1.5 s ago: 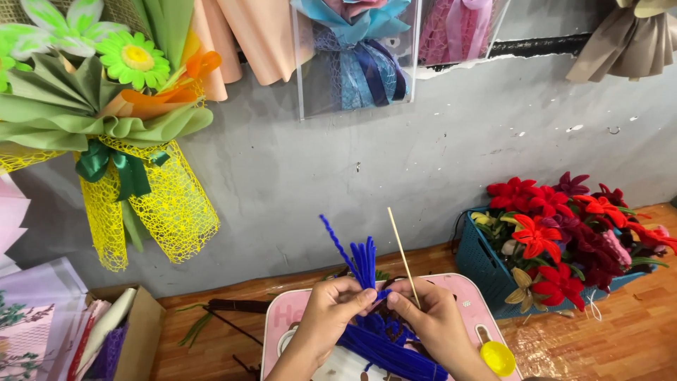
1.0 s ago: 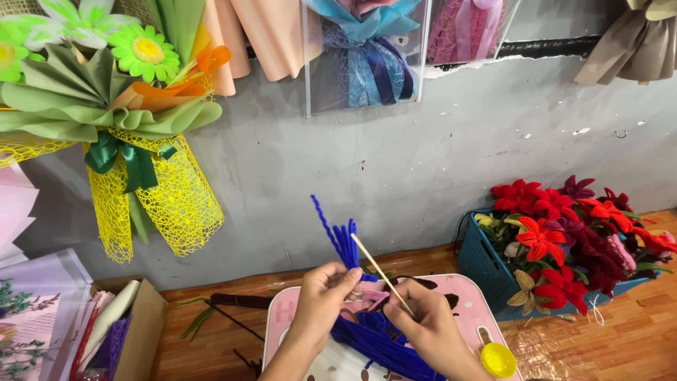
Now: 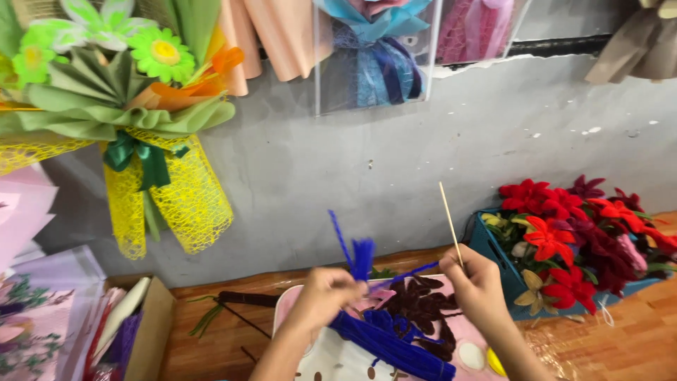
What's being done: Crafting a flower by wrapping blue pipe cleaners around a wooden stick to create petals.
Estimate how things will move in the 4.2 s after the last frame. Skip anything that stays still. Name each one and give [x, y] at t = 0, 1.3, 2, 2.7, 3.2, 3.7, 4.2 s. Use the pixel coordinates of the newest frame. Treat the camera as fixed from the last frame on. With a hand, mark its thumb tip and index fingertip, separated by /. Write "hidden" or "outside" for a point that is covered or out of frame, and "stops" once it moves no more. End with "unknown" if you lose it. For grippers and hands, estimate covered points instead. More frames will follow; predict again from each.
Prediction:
thin wooden stick: [453, 231] [404, 278] [424, 250] [417, 248] [419, 250] [396, 276] [418, 257]
blue pipe cleaner petal bunch: [362, 279] [371, 272] [379, 285] [370, 282] [363, 280] [359, 278] [365, 286]
left hand: [363, 291]/[359, 293] [368, 278]/[376, 277] [377, 290]/[380, 293] [367, 287]/[365, 295] [359, 281]/[356, 291] [356, 276]/[356, 286] [367, 291]/[364, 296]
right hand: [443, 268]/[439, 278] [415, 298]/[420, 307] [422, 279]/[422, 289] [416, 277]/[411, 285] [415, 279]/[404, 272] [398, 297]/[401, 305] [409, 287]/[407, 296]

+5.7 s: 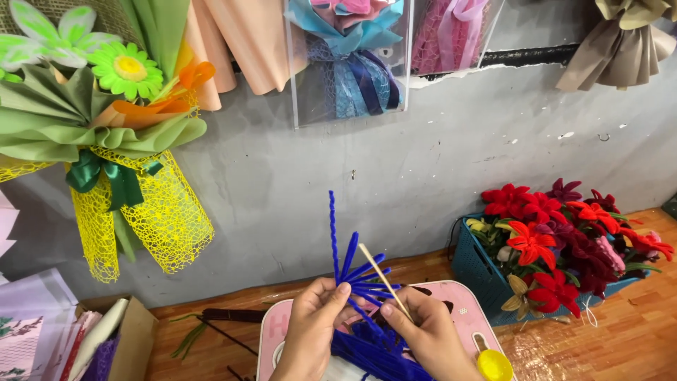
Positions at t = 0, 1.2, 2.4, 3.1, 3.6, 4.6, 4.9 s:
thin wooden stick: [388, 286] [393, 297] [423, 274] [387, 276] [408, 263] [443, 284] [431, 293]
blue pipe cleaner petal bunch: [347, 285] [371, 306] [360, 298] [355, 298] [367, 311] [378, 294] [369, 303]
left hand: [343, 288]/[350, 290] [368, 313]/[371, 300] [366, 312]/[382, 300] [347, 292]/[385, 280] [386, 349]/[401, 339] [378, 304]/[371, 273] [378, 302]/[381, 294]
right hand: [388, 310]/[382, 314] [387, 323]/[377, 321] [400, 311]/[395, 303] [387, 309]/[379, 314] [398, 310]/[396, 319] [404, 299]/[395, 292] [393, 303]/[386, 296]

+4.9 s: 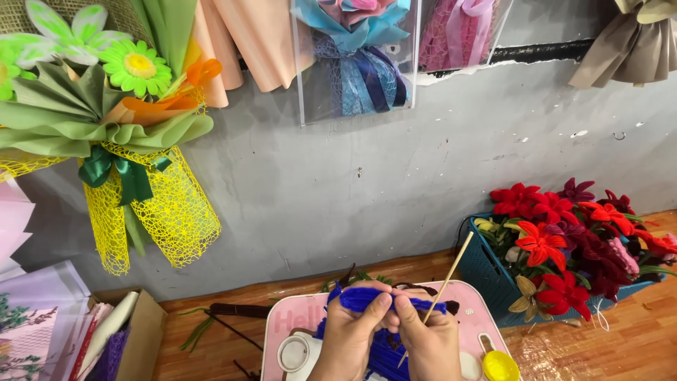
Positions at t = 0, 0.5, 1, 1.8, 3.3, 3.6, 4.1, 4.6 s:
thin wooden stick: [440, 293] [449, 271] [422, 291] [406, 300] hidden [424, 286] [385, 290] [406, 290]
blue pipe cleaner petal bunch: [377, 302] [364, 295] [356, 301] [360, 314] [385, 339] [343, 306] [351, 311] [366, 311]
left hand: [387, 300]/[389, 292] [370, 294]/[374, 291] [365, 299]/[371, 297] [374, 325]/[372, 329] [391, 358]/[398, 342] [359, 320]/[354, 308] [363, 307]/[362, 306] [363, 298]/[370, 300]
right hand: [401, 302]/[394, 295] [413, 296]/[409, 300] [389, 307]/[383, 312] [386, 329]/[389, 332] outside [397, 325]/[384, 316] [377, 330]/[372, 337] [385, 328]/[380, 339]

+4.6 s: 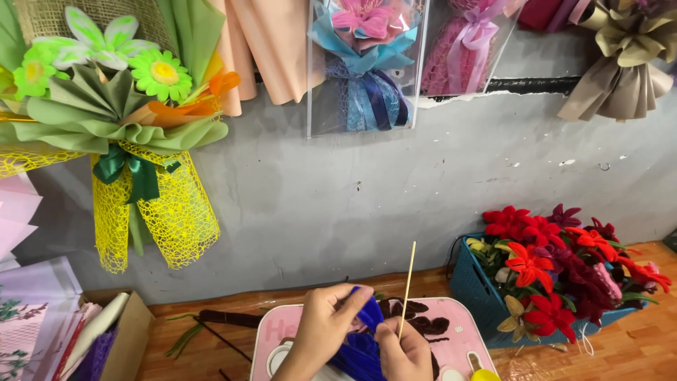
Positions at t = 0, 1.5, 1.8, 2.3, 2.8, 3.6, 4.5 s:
thin wooden stick: [406, 296] [387, 293] [381, 282] [390, 327] [358, 338] [343, 331] [430, 315]
blue pipe cleaner petal bunch: [369, 311] [362, 292] [370, 304] [380, 311] [391, 319] stops
blue pipe cleaner strand bunch: hidden hidden hidden hidden hidden [324, 314] [388, 330]
left hand: [368, 297]/[374, 301] [368, 311]/[369, 317] [365, 328]/[362, 332] outside outside [304, 269]/[319, 262] [387, 326]/[386, 348]
right hand: [384, 332]/[378, 342] [387, 314]/[373, 325] [373, 314]/[365, 313] [381, 345]/[390, 347] [380, 363]/[382, 357] [352, 358]/[350, 361] [391, 321]/[386, 309]

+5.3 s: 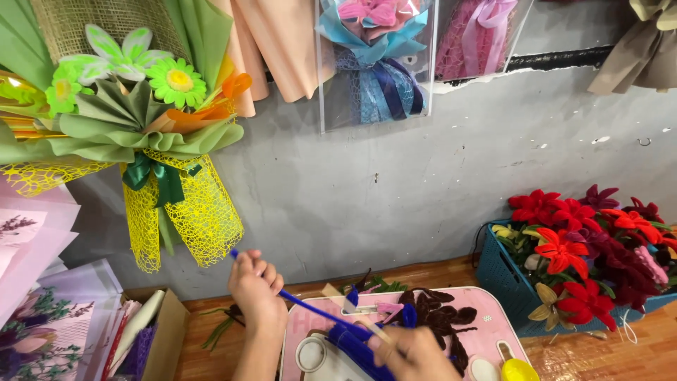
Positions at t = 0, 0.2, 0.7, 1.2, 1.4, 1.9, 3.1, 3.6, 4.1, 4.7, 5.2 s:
thin wooden stick: [368, 322] [389, 304] [432, 279] [435, 311] [435, 316] [413, 294] [412, 287] [431, 301] [421, 284] [384, 317] [413, 300]
blue pipe cleaner strand bunch: [312, 308] [373, 328] [395, 303] [401, 319] [399, 323] [379, 313] [346, 304] [340, 326] [370, 297] [356, 313] [374, 299]
left hand: [245, 252]/[260, 255] [362, 295]/[373, 287] [386, 298]/[391, 314] [396, 316]/[401, 339] [394, 324]/[404, 350] [365, 280]/[377, 293] [386, 324]/[392, 290] [389, 328]/[397, 317] [377, 287]/[386, 283] [313, 271]/[317, 263] [390, 291]/[398, 285]
right hand: [376, 344]/[374, 353] [395, 327]/[401, 353] [423, 304]/[414, 303] [410, 320]/[410, 310] [407, 326]/[403, 307] [390, 323]/[387, 311] [398, 318]/[391, 319] [412, 320]/[410, 317] [406, 305]/[385, 304] [370, 332]/[372, 315] [397, 311]/[395, 303]

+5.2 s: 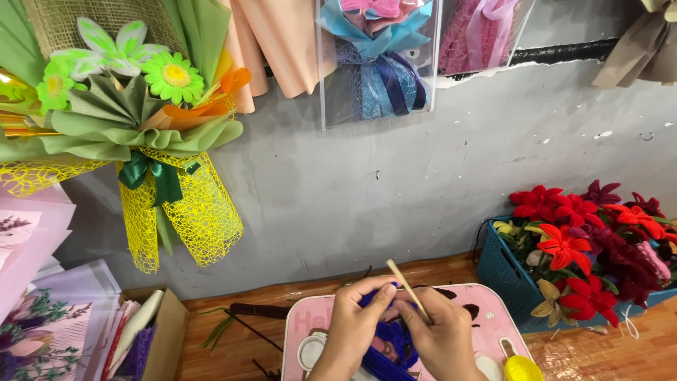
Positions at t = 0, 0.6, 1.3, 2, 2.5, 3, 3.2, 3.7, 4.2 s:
thin wooden stick: [416, 298] [433, 289] [429, 316] [421, 292] [408, 288] [417, 286] [421, 281] [409, 286] [407, 294]
blue pipe cleaner strand bunch: [376, 297] [384, 302] [381, 332] [380, 300] [382, 298] [384, 298] [392, 294] [395, 328] [399, 319]
left hand: [392, 289]/[400, 283] [396, 293]/[404, 286] [393, 310]/[403, 319] [372, 279]/[383, 289] [368, 278]/[385, 288] [369, 291]/[385, 289] [382, 310]/[385, 265] [382, 328]/[393, 311] [388, 338]/[377, 344]
right hand: [400, 310]/[398, 301] [406, 305]/[402, 295] [401, 318]/[401, 304] [403, 301]/[396, 296] [399, 304]/[391, 322] [401, 310]/[399, 316] [405, 309]/[403, 319] [398, 322]/[395, 329] [404, 331]/[406, 341]

